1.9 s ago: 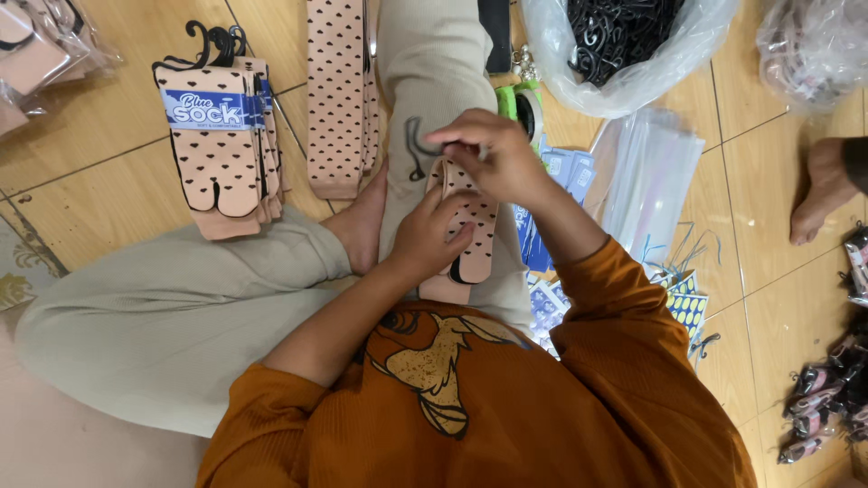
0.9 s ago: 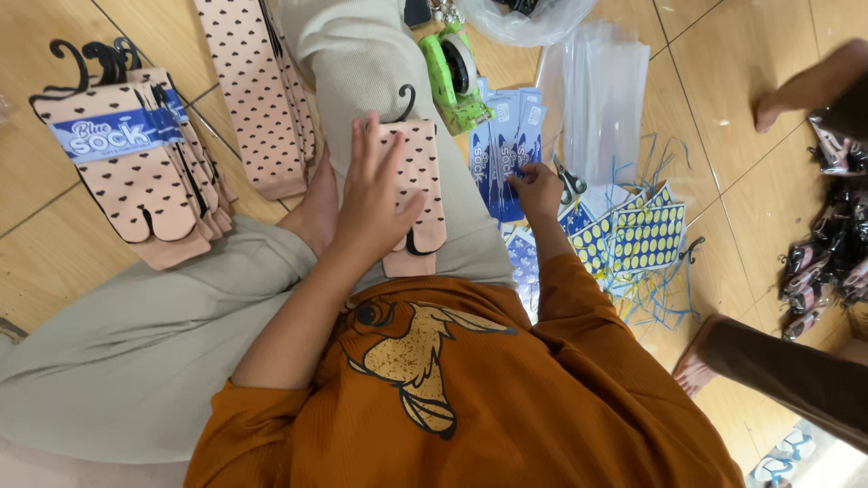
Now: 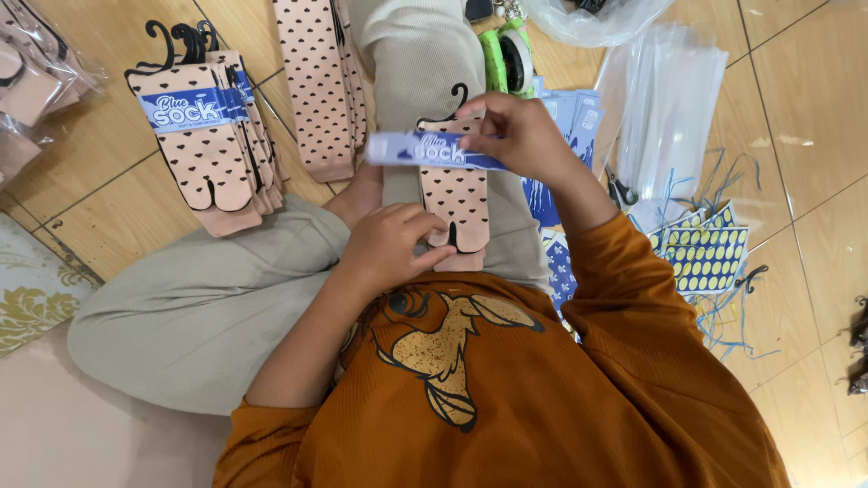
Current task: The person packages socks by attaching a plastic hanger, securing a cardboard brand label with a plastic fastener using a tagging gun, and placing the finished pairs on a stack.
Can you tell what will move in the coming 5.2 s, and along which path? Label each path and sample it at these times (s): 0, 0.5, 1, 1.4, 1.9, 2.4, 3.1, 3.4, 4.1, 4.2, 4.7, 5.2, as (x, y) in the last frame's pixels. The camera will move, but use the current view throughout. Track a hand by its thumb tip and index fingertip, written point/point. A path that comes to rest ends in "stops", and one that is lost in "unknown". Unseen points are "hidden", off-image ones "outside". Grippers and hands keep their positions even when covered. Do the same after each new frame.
pink heart-patterned sock pair: (454, 192) (469, 168) (449, 115) (445, 110) (441, 117) (435, 115) (179, 153) (201, 142) (197, 157) stops
black plastic sock hanger: (457, 103) (475, 149) (494, 198) (497, 197) (489, 199) (485, 200) (124, 58) (156, 51) (157, 59) stops
blue cardboard sock label: (441, 150) (462, 165) (514, 156) (470, 158) (469, 156) (459, 161) (169, 127) (193, 118) (186, 129) stops
pink heart-patterned sock pair: (313, 75) (313, 75) (313, 75) (313, 75) (313, 75) (313, 75) (313, 75) (330, 60) (438, 114) (436, 148) (444, 180) (447, 181)
left hand: (447, 242)/(440, 230) (450, 161)/(431, 148) (450, 181)/(460, 178) (455, 160)/(461, 139) (455, 165)/(463, 145) (453, 168)/(457, 149) (180, 162)/(115, 122) (182, 151)/(133, 117) (433, 249)/(451, 242) (424, 187)/(454, 203) (453, 140)/(453, 126) (454, 166)/(412, 127)
right hand: (467, 142)/(467, 117) (496, 156)/(510, 130) (507, 151)/(511, 132) (469, 172)/(490, 137) (540, 120)/(538, 126) (475, 154)/(469, 129) (226, 89)/(227, 50) outside outside (459, 38)/(464, 21) outside outside

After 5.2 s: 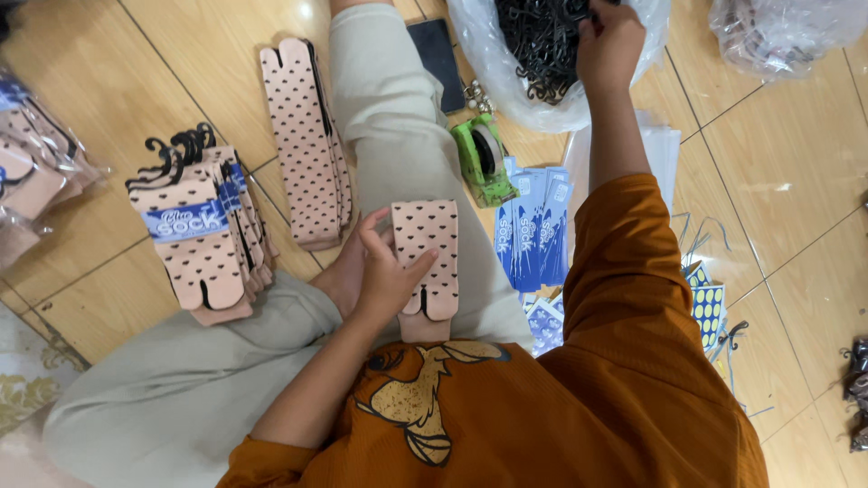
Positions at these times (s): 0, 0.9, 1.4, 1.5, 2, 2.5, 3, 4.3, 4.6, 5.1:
pink heart-patterned sock pair: (427, 262) (426, 275) (436, 284) (433, 281) (440, 274) (431, 205) (423, 191) (264, 282) (177, 253) (180, 255)
black plastic sock hanger: (586, 19) (428, 203) (432, 205) (432, 205) (446, 198) (458, 279) (458, 273) hidden (142, 174) (151, 171)
blue cardboard sock label: hidden (534, 231) (545, 215) (507, 195) (441, 243) (492, 216) (443, 232) (235, 277) (169, 230) (170, 231)
left hand: (432, 252)/(393, 216) (415, 288)/(385, 240) (441, 268)/(416, 214) (396, 252)/(367, 207) (420, 244)/(401, 229) (427, 259)/(430, 261) (432, 234)/(437, 216) (69, 292)/(80, 250) (167, 266)/(106, 229) (126, 262)/(93, 248)
right hand: (580, 23)/(582, 17) (522, 248)/(545, 239) (541, 229)/(545, 220) (519, 210)/(517, 199) (457, 242)/(462, 219) (491, 225)/(497, 205) (439, 253)/(466, 230) (252, 279)/(254, 247) (215, 153)/(220, 139) (304, 62)/(284, 59)

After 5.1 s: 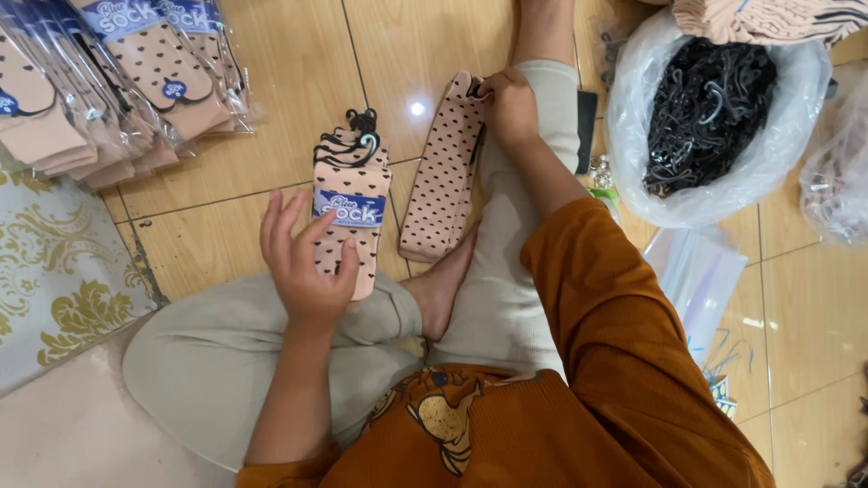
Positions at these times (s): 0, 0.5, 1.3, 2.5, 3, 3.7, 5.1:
pink heart-patterned sock pair: (445, 167) (602, 278) (549, 311) (576, 339) (584, 340) (579, 339) (580, 278)
black plastic sock hanger: hidden hidden hidden (567, 263) (614, 274) (611, 276) (598, 358)
blue cardboard sock label: hidden hidden hidden hidden (640, 316) (649, 294) (603, 319)
left hand: (352, 239)/(336, 218) (559, 394)/(566, 380) (575, 291)/(571, 277) (585, 346)/(594, 292) (577, 344)/(595, 297) (543, 335)/(538, 295) (561, 313)/(568, 314)
right hand: (497, 101)/(483, 92) (709, 172)/(737, 168) (661, 185)/(661, 169) (593, 261)/(582, 270) (627, 307)/(643, 296) (636, 310)/(630, 309) (602, 334)/(604, 324)

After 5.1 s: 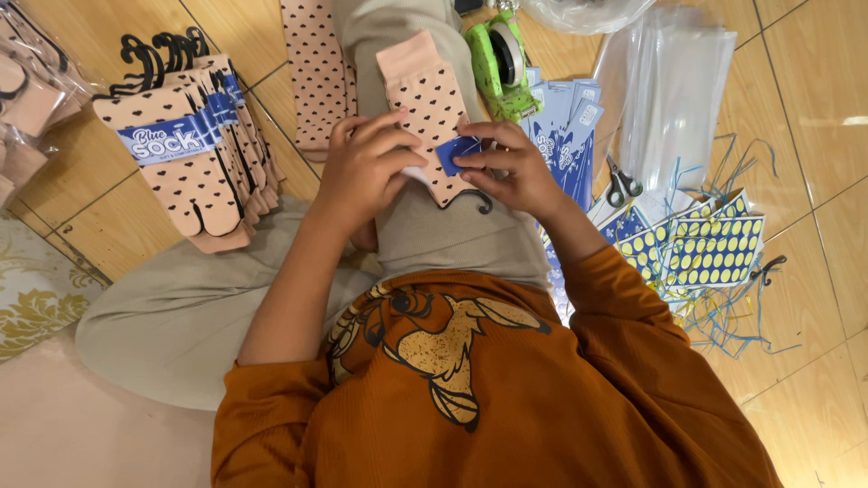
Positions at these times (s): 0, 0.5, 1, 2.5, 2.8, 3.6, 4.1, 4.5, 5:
pink heart-patterned sock pair: (430, 118) (427, 114) (426, 110) (165, 182) stops
black plastic sock hanger: (469, 201) (472, 195) (468, 193) (123, 75) stops
blue cardboard sock label: (458, 155) (454, 151) (446, 153) (154, 153) stops
pink heart-patterned sock pair: (317, 68) (317, 68) (317, 68) (327, 156) (455, 166) (433, 115) (432, 183) stops
left hand: (416, 166)/(422, 163) (437, 155)/(442, 137) (437, 158)/(441, 139) (289, 179)/(245, 125) (382, 234)/(371, 202) (429, 234)/(405, 227) (428, 100)/(457, 118) (432, 143)/(437, 125) (437, 174)/(391, 132)
right hand: (458, 171)/(453, 159) (525, 96)/(529, 91) (477, 136)/(460, 107) (300, 143)/(302, 125) (529, 83)/(560, 45) outside (466, 192)/(446, 175) outside outside

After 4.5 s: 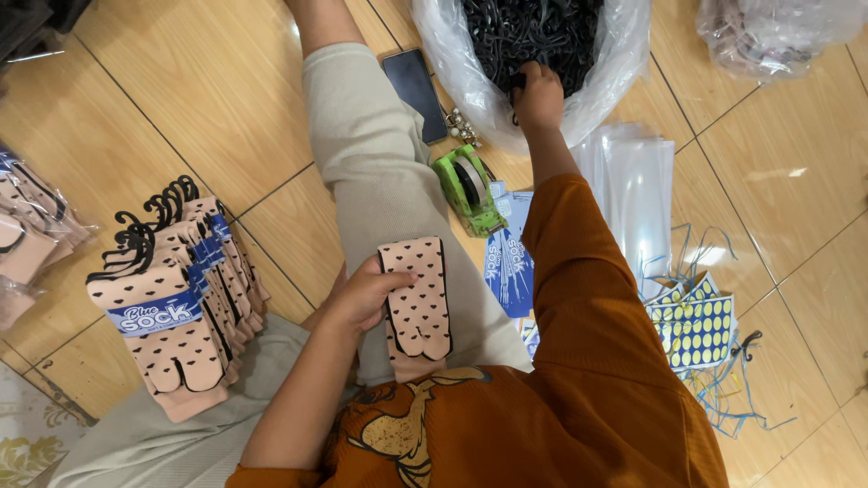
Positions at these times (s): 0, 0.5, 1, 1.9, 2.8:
pink heart-patterned sock pair: (415, 304) (411, 313) (415, 318) (426, 315) (416, 332)
black plastic sock hanger: (517, 92) (509, 108) (391, 257) (422, 249) (422, 249)
blue cardboard sock label: hidden hidden hidden (523, 255) (403, 290)
left hand: (416, 278)/(420, 258) (421, 315)/(377, 277) (423, 330)/(413, 290) (450, 326)/(428, 271) (404, 386)/(394, 376)
right hand: (522, 91)/(525, 69) (515, 121)/(521, 109) (421, 238)/(398, 254) (519, 281)/(536, 271) (456, 286)/(443, 274)

